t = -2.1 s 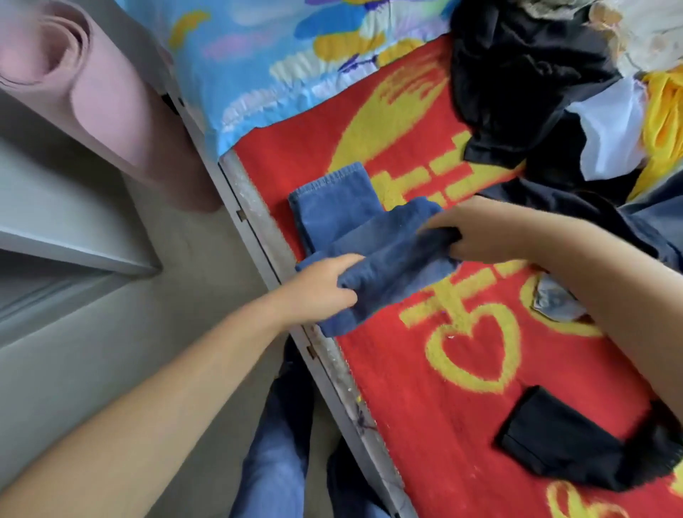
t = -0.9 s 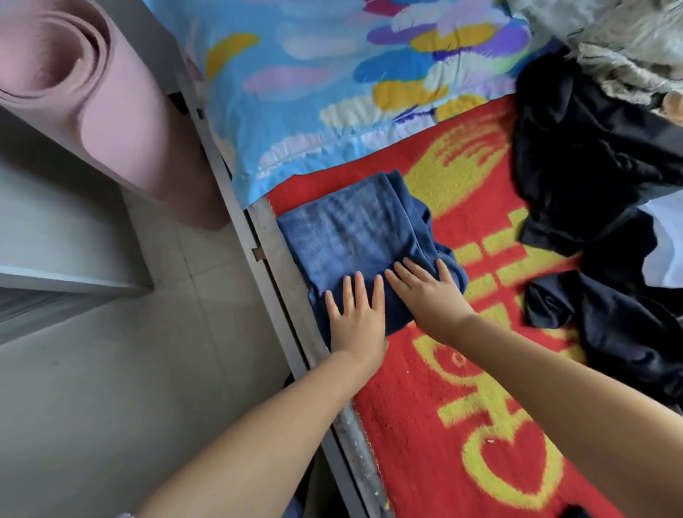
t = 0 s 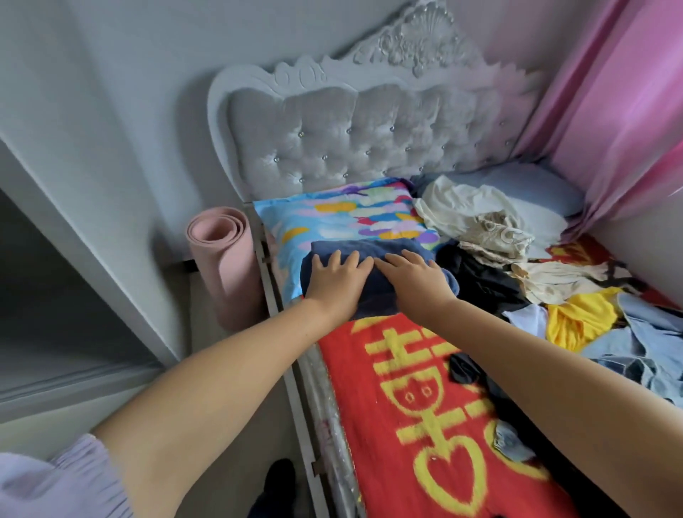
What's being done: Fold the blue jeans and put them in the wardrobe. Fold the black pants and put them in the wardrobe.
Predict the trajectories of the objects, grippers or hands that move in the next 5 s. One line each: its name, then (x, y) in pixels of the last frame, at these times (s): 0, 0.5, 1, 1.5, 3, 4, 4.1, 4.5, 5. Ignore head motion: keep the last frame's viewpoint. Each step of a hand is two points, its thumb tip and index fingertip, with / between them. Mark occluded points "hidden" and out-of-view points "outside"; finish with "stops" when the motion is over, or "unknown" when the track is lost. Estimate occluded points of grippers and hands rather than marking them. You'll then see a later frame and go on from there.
blue jeans: (376, 278) (205, 330) outside outside (160, 306) (158, 315) stops
left hand: (352, 289)/(366, 251) (129, 350)/(143, 307) outside outside (133, 332)/(139, 314) (26, 225)/(39, 219) outside/(13, 198) outside outside
right hand: (393, 288)/(375, 255) (178, 330)/(151, 306) outside outside (155, 326)/(146, 313) (62, 220)/(83, 224) (38, 202)/(63, 204) outside outside

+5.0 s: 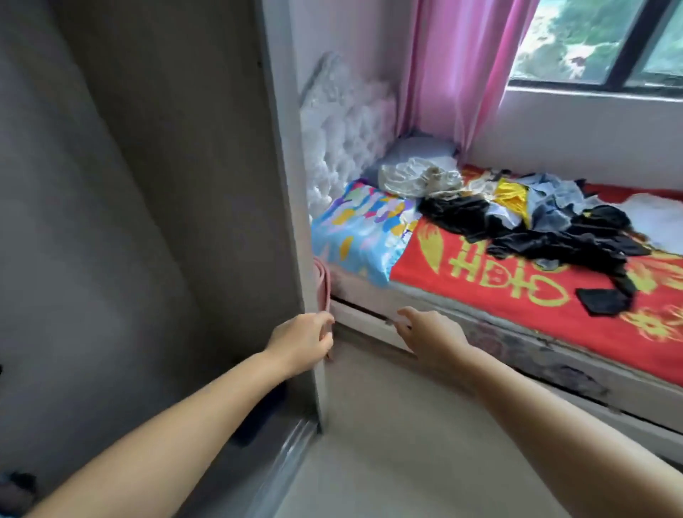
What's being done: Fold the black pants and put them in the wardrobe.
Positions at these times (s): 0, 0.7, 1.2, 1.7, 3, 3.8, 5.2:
black short-sleeved garment: (550, 248) (550, 248) (550, 248) (550, 248) (582, 239) (600, 168) outside
left hand: (330, 329)/(335, 317) (590, 299)/(584, 292) (580, 246)/(577, 245) (591, 234)/(590, 237) (567, 226)/(566, 230) (579, 114)/(585, 119) (642, 132)/(650, 135)
right hand: (395, 319)/(399, 314) outside/(680, 342) (663, 272)/(662, 284) (668, 262)/(663, 271) (626, 226)/(621, 226) outside outside

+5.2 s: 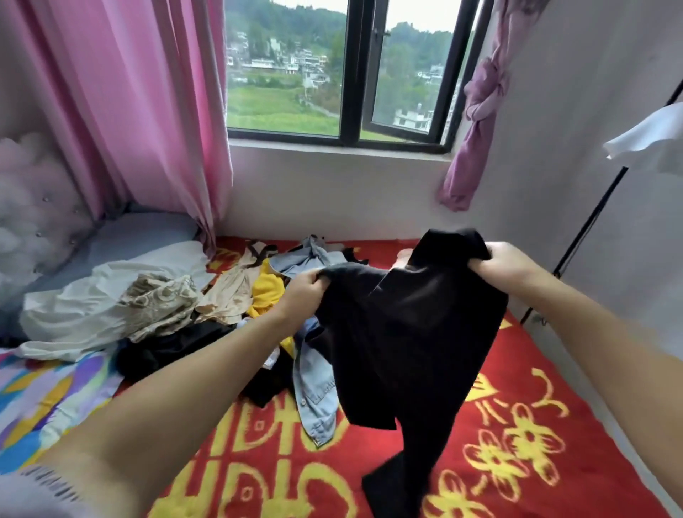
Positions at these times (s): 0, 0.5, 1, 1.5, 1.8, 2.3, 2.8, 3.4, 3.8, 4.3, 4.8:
black short-sleeved garment: (411, 336) (364, 354) (357, 378) (360, 326) (347, 326) (335, 345) (318, 378) (324, 354) (301, 353) (237, 348) (178, 227)
left hand: (330, 274)/(343, 279) (380, 293)/(380, 287) (369, 268)/(371, 281) (296, 256)/(308, 255) (264, 220)/(275, 225) (252, 226)/(256, 244) (324, 213)/(336, 227) (348, 238)/(357, 235) (318, 238)/(315, 240) (193, 232)/(185, 235) (57, 115)/(57, 121)
right hand: (466, 263)/(463, 265) (407, 237)/(404, 239) (386, 301)/(375, 268) (446, 221)/(433, 225) (454, 229)/(443, 235) (421, 253)/(414, 259) (304, 231)/(317, 228) (365, 280)/(348, 278) (374, 304)/(366, 308) (343, 323)/(347, 329) (310, 191)/(311, 188)

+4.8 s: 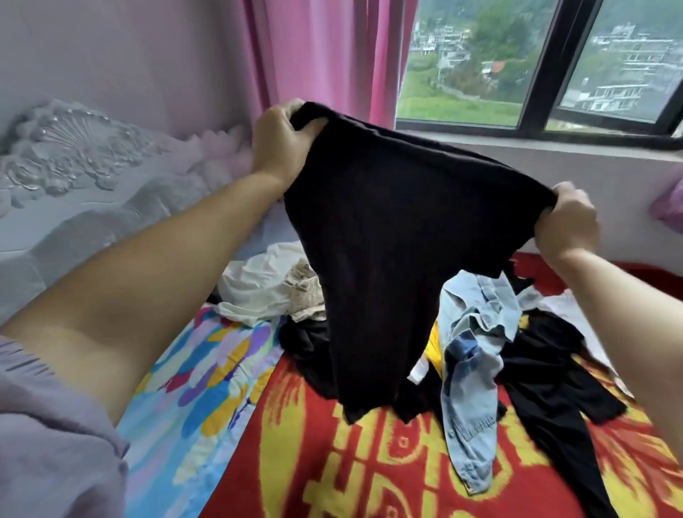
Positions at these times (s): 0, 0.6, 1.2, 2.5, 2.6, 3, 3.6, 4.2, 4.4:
black short-sleeved garment: (390, 235) (367, 395) (370, 493) (374, 483) (373, 476) (364, 456) (359, 437) (360, 435) (364, 431)
left hand: (322, 118)/(319, 124) (310, 468)/(322, 462) outside outside outside (398, 461)/(395, 463) (404, 464)/(399, 472) stops
right hand: (555, 207)/(552, 202) (474, 415)/(465, 412) outside (473, 505)/(472, 502) (456, 468)/(452, 464) (378, 373)/(381, 357) (375, 335)/(372, 339) (373, 327)/(376, 331) (397, 321)/(400, 322)

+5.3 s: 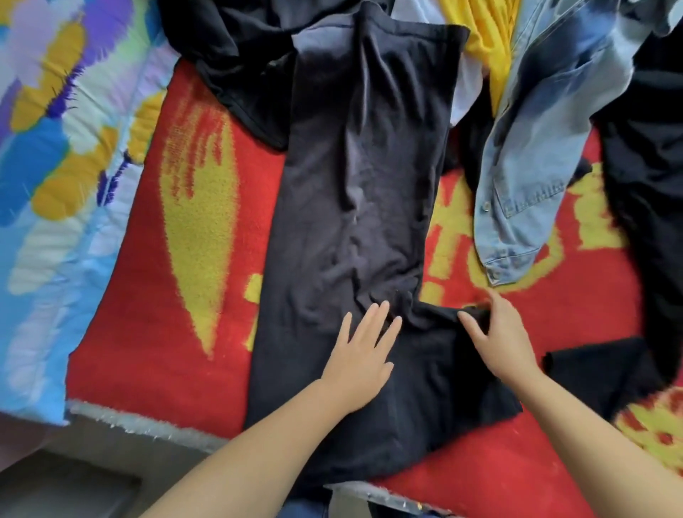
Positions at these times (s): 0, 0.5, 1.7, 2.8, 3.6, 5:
black short-sleeved garment: (347, 262) (352, 271) (353, 233) (357, 245) (352, 302) (354, 283)
left hand: (389, 359)/(391, 315) (384, 329)/(391, 307) (279, 259)/(284, 279) (277, 357)/(322, 329) (277, 310)/(280, 317) (286, 358)/(335, 321)
right hand: (461, 317)/(483, 294) (425, 372)/(422, 345) (416, 259)/(413, 260) (404, 359)/(361, 326) (415, 324)/(422, 331) (398, 368)/(367, 319)

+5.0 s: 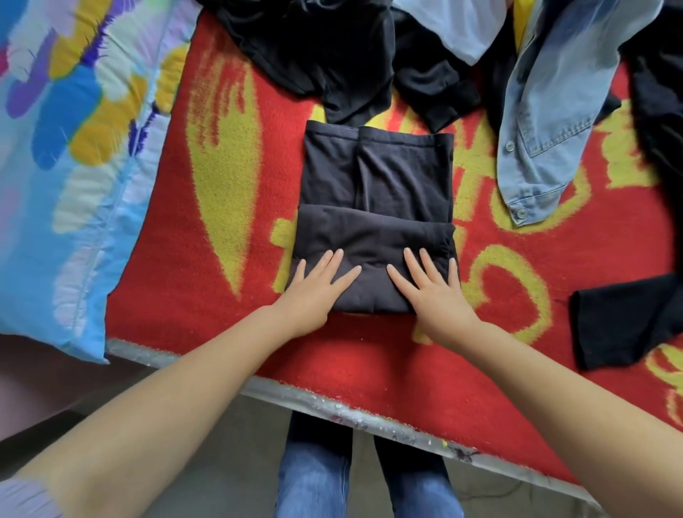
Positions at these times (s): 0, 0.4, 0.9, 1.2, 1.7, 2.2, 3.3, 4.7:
black short-sleeved garment: (376, 224) (378, 246) (370, 245) (371, 243) (372, 225) (409, 54) hidden outside
left hand: (310, 298)/(358, 263) (315, 217)/(315, 215) (286, 214)/(287, 230) (307, 240)/(285, 211) (329, 270)/(362, 228) (286, 134)/outside unknown
right hand: (421, 308)/(389, 259) (433, 211)/(431, 208) (446, 202)/(447, 219) (416, 248)/(433, 200) (409, 264)/(380, 220) (530, 102)/outside unknown

